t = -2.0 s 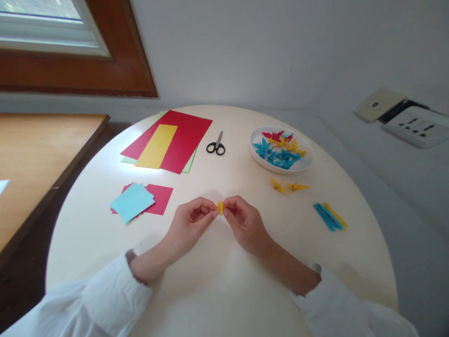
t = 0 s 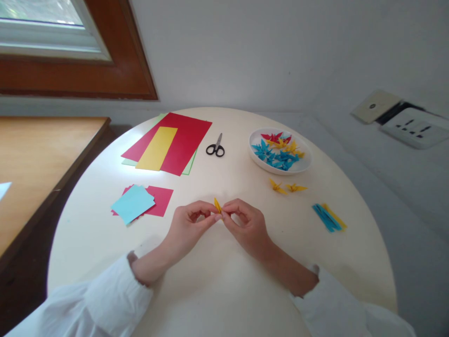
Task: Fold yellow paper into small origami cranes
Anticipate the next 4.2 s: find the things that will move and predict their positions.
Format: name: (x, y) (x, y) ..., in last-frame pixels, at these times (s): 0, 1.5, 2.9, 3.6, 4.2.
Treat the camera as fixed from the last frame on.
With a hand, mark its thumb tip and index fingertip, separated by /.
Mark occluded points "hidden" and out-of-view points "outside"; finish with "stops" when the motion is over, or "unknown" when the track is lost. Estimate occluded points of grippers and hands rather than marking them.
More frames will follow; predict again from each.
small folded yellow origami paper: (218, 207) (217, 208) (215, 212) (203, 201) (213, 209)
left hand: (220, 215)/(219, 214) (221, 213)/(216, 208) (223, 214)/(219, 219) (209, 198)/(202, 209) (221, 211)/(215, 215)
right hand: (222, 214)/(223, 216) (221, 213)/(221, 216) (214, 220)/(222, 228) stops

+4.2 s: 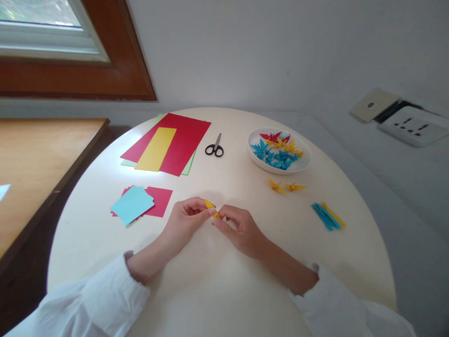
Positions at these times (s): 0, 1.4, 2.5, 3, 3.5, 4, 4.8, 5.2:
left hand: (220, 211)/(214, 214) (216, 207)/(210, 217) (216, 206)/(212, 220) (210, 203)/(205, 218) (211, 202)/(208, 216) (210, 201)/(207, 206) (218, 212)/(217, 221) (215, 207)/(214, 217)

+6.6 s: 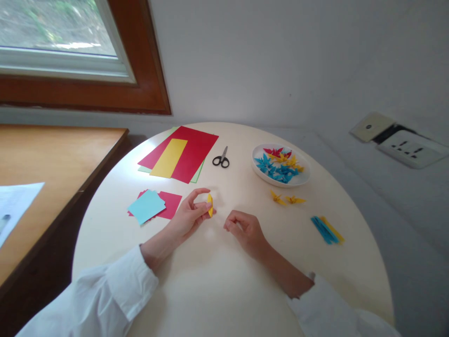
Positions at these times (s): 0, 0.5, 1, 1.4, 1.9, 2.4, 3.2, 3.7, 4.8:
small folded yellow origami paper: (210, 205) (217, 210) (222, 215) (225, 220) (227, 221) (225, 221) (227, 224) (227, 222) (225, 219)
left hand: (214, 204)/(209, 192) (221, 210)/(215, 197) (229, 220)/(225, 204) (228, 229)/(229, 209) (230, 227)/(226, 216) (227, 222)/(222, 222) (225, 226)/(225, 224) (222, 225)/(226, 226) (230, 225)/(221, 219)
right hand: (228, 222)/(228, 232) (226, 214)/(227, 212) (228, 216)/(226, 211) (225, 222)/(226, 216) (227, 221)/(227, 218) (227, 220)/(227, 218) (230, 225)/(230, 224) (229, 225)/(228, 220) (227, 223)/(228, 217)

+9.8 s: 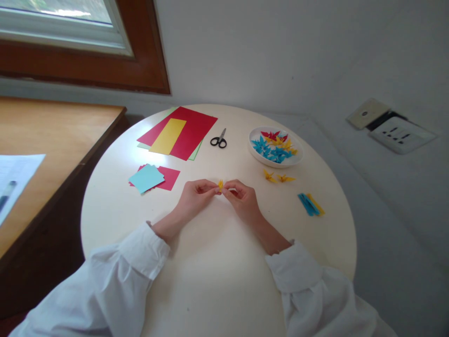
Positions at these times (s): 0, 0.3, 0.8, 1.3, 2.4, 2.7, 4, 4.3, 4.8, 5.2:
right hand: (222, 190)/(223, 191) (222, 190)/(222, 193) (222, 189)/(223, 192) (221, 189)/(222, 193) (224, 187)/(225, 187) (224, 187)/(224, 188) (221, 188)/(227, 178) (221, 189)/(226, 180) (223, 189)/(227, 182) (227, 184)/(226, 177)

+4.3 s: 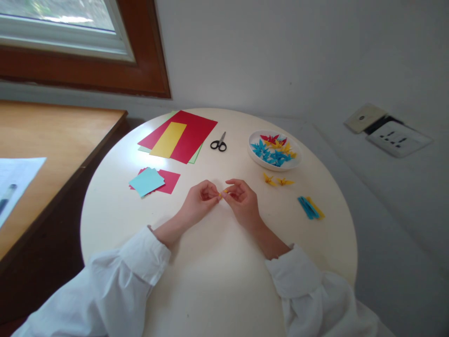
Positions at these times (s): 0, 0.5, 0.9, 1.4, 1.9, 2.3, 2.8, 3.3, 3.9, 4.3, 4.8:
small folded yellow origami paper: (222, 195) (221, 195) (221, 191) (219, 187) (218, 188) stops
left hand: (224, 197)/(216, 196) (223, 199)/(217, 200) (223, 194)/(219, 195) (221, 192)/(218, 187) (224, 194)/(220, 192) (223, 193)/(219, 192) (222, 192)/(220, 191) (220, 191)/(217, 192) (220, 194)/(218, 189) (222, 192)/(214, 194) (221, 190)/(216, 192)
right hand: (222, 193)/(226, 184) (223, 192)/(227, 186) (227, 187)/(226, 181) (222, 192)/(224, 191) (220, 195)/(219, 192) stops

